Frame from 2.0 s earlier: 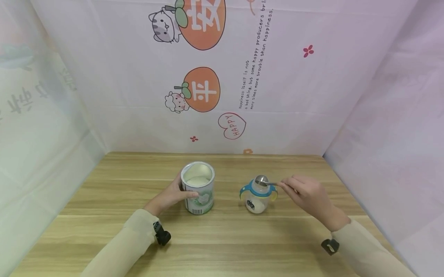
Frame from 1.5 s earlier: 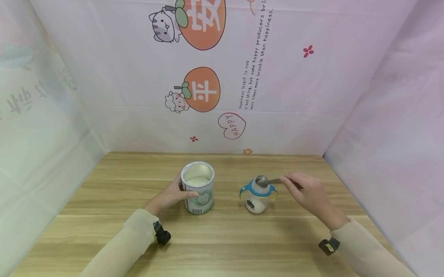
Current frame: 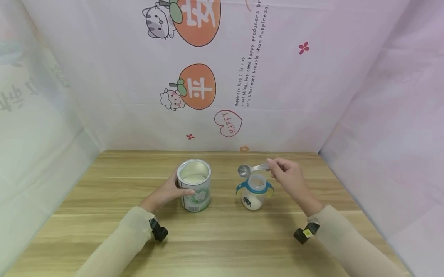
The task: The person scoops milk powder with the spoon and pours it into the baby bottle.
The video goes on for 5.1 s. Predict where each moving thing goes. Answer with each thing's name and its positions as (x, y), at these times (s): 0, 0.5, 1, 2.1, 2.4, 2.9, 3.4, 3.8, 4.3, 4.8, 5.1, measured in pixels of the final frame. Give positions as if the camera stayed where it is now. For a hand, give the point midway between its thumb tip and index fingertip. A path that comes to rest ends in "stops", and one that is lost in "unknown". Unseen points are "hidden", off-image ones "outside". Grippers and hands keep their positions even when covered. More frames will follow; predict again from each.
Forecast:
metal measuring spoon: (255, 168) (235, 165) (219, 165) (200, 167) (198, 168) (194, 171) (194, 175) (194, 178) (193, 179) (190, 178) (191, 176)
right hand: (273, 167) (253, 161) (237, 161) (210, 162) (205, 163) (201, 168) (198, 172) (200, 176) (198, 178) (198, 174) (199, 171)

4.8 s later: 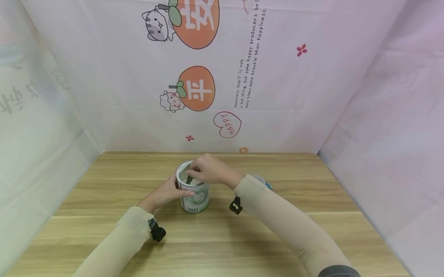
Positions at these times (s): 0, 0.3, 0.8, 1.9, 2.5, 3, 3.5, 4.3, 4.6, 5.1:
metal measuring spoon: (189, 179) (190, 177) (195, 173) (198, 169) (201, 168) (201, 166) (206, 163) (222, 160) (227, 159) (240, 162)
right hand: (197, 175) (198, 172) (204, 167) (210, 163) (214, 162) (215, 159) (219, 156) (237, 153) (242, 154) (255, 156)

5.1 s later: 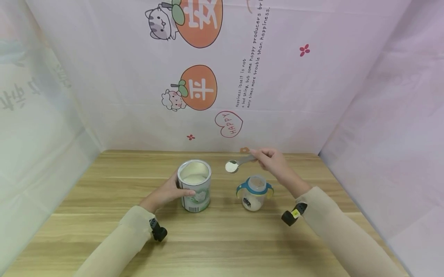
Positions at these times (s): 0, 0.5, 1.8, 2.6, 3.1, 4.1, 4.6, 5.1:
metal measuring spoon: (241, 162) (258, 165) (267, 177) (265, 183) (266, 184) (266, 185) (268, 180) (268, 178)
right hand: (256, 156) (273, 161) (285, 174) (278, 184) (280, 190) (280, 192) (285, 185) (286, 178)

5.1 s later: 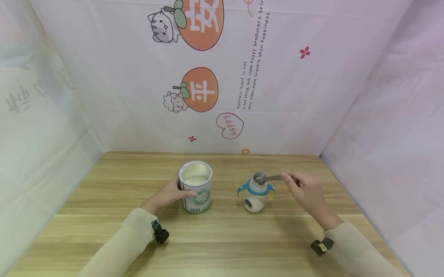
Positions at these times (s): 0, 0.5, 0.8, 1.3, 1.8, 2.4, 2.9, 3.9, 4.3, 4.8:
metal measuring spoon: (269, 178) (270, 174) (271, 174) (266, 171) (251, 165) (232, 162) (216, 164) (202, 173) (201, 175) (199, 178)
right hand: (287, 178) (290, 175) (289, 172) (283, 168) (269, 162) (249, 159) (234, 159) (208, 170) (205, 171) (202, 174)

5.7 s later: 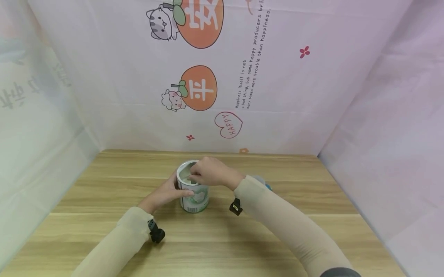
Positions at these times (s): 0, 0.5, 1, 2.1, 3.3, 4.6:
metal measuring spoon: (193, 180) (193, 180) (196, 175) (201, 171) (210, 160) (257, 163)
right hand: (198, 180) (198, 178) (204, 171) (212, 163) (224, 153) (273, 158)

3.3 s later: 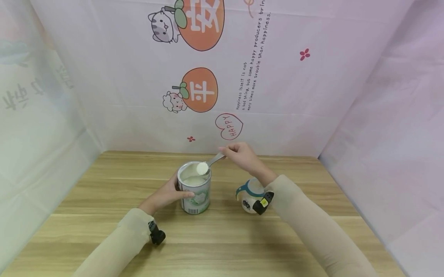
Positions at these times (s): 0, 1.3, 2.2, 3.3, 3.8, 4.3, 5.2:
metal measuring spoon: (211, 162) (258, 164) (269, 173) (265, 181) (264, 184) (265, 186) (265, 188)
right hand: (225, 154) (273, 159) (285, 168) (279, 178) (273, 184) (275, 191) (276, 194)

